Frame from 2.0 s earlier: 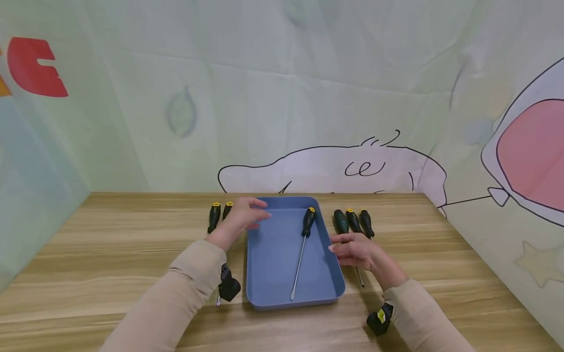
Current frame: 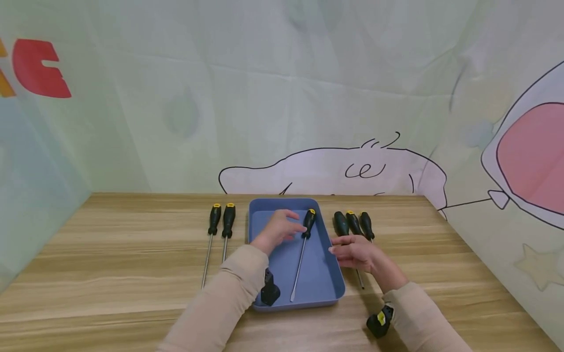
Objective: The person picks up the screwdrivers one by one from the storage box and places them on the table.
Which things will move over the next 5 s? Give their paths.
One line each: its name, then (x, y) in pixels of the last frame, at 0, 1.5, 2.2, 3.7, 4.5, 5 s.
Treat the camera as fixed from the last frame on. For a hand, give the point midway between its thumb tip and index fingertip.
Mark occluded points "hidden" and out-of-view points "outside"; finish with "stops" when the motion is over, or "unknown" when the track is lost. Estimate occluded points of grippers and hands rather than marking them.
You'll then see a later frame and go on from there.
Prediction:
long flathead screwdriver with black and yellow handle: (304, 245) (300, 244) (299, 243) (302, 236) (292, 234) (280, 231)
left hand: (292, 223) (294, 232) (292, 232) (294, 221) (285, 219) (273, 216)

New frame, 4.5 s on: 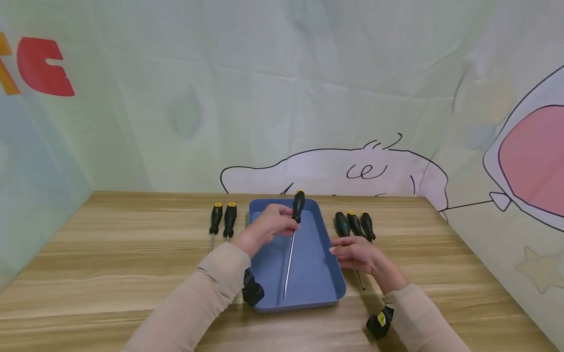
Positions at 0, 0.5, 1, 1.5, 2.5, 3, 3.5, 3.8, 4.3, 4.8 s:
long flathead screwdriver with black and yellow handle: (293, 234) (281, 231) (275, 234) (261, 233) (237, 238) (222, 241) (211, 243) (203, 243) (199, 244) (197, 243)
left hand: (287, 219) (274, 216) (268, 218) (254, 218) (231, 223) (215, 226) (204, 226) (197, 227) (192, 228) (191, 228)

